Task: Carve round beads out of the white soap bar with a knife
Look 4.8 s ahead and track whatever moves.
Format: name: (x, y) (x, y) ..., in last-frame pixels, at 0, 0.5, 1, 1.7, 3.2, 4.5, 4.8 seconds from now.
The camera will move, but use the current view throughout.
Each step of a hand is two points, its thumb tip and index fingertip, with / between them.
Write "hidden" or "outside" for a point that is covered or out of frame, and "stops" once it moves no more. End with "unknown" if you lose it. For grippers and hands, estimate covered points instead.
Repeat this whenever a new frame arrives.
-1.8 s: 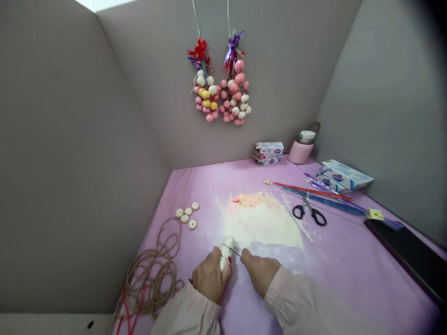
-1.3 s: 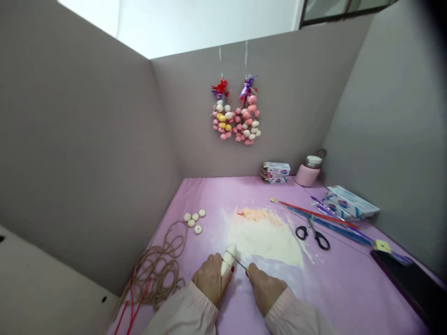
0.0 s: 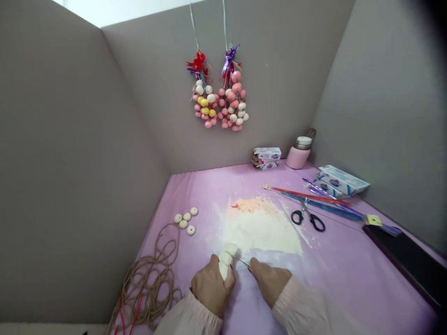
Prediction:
small yellow-handled knife: (249, 266) (246, 263) (245, 267) (243, 265) (242, 267) (238, 265) (242, 270)
left hand: (227, 266)/(220, 269) (227, 267)/(220, 269) (224, 263)/(219, 268) (230, 268)/(220, 269) (225, 271)/(224, 260) (225, 270)/(221, 263) (222, 270)/(219, 263)
right hand: (251, 268)/(255, 271) (249, 266)/(251, 269) (251, 268)/(253, 272) (251, 270)/(249, 271) (254, 276)/(248, 275) (242, 268)/(241, 269) (250, 275)/(246, 276)

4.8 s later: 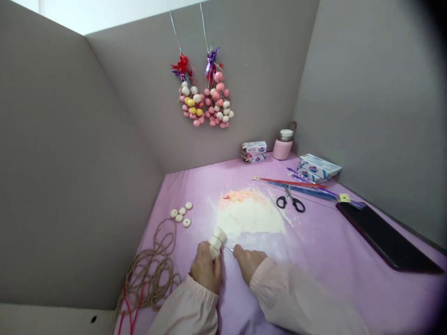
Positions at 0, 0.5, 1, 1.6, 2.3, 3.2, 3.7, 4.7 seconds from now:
small yellow-handled knife: (233, 251) (227, 245) (229, 246) (233, 248) (229, 244) (226, 244) (228, 246) (232, 248)
right hand: (240, 255)/(238, 256) (231, 246)/(232, 249) (237, 251)/(234, 251) (240, 251)/(237, 252) (235, 248)/(234, 248) (230, 245)/(231, 248) (232, 247)/(232, 251) (235, 250)/(234, 253)

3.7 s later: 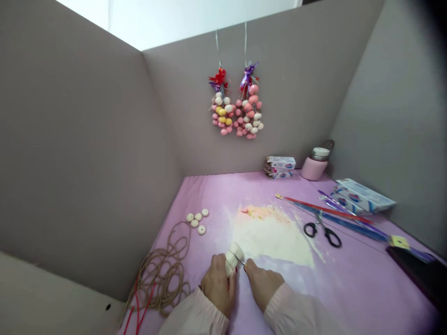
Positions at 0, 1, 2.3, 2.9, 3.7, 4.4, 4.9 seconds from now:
small yellow-handled knife: (244, 265) (248, 269) (254, 275) (250, 270) (251, 272) hidden hidden
right hand: (249, 268)/(248, 272) (252, 272)/(249, 275) (263, 280)/(260, 283) (260, 275)/(256, 278) (259, 275)/(256, 277) unknown

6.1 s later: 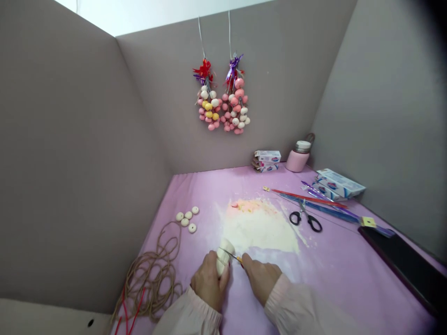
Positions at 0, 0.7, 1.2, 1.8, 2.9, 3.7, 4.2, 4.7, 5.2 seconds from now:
right hand: (247, 265)/(246, 267) (257, 272)/(252, 272) (245, 264)/(246, 268) (252, 271)/(249, 273) (253, 267)/(246, 267) unknown

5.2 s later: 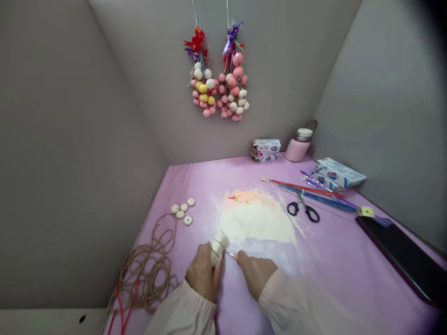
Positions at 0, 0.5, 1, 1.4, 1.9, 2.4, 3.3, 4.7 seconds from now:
right hand: (248, 262)/(242, 264) (244, 260)/(243, 263) (245, 261)/(239, 262) (247, 261)/(245, 263) (242, 258)/(237, 260) (243, 259)/(239, 261) (239, 255)/(238, 257) (244, 260)/(241, 261)

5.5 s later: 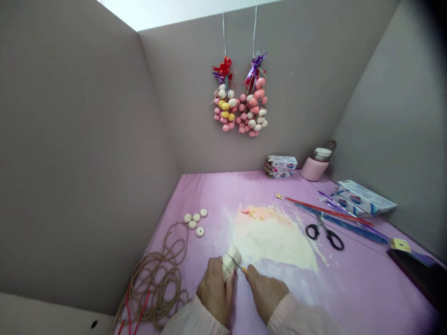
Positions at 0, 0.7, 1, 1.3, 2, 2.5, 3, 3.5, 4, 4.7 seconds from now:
white soap bar: (230, 262) (230, 264) (230, 263) (231, 263) (231, 266) (235, 271) (234, 266) (230, 264) stops
small yellow-handled knife: (244, 270) (245, 270) (243, 269) (243, 270) (252, 281) (253, 278) (250, 276) (245, 272) (255, 279) (247, 272)
left hand: (229, 271)/(227, 265) (230, 275)/(228, 267) (230, 272)/(227, 265) (230, 273)/(228, 266) (230, 274)/(226, 265) (231, 280)/(232, 273) (234, 276)/(233, 272) (230, 272)/(228, 271) stops
right hand: (255, 281)/(249, 280) (257, 280)/(252, 281) (253, 278)/(248, 279) (254, 278)/(249, 280) (263, 290)/(259, 290) (262, 290)/(256, 287) (264, 290)/(254, 285) (260, 284)/(251, 281) (273, 295)/(261, 290) (260, 286)/(251, 280)

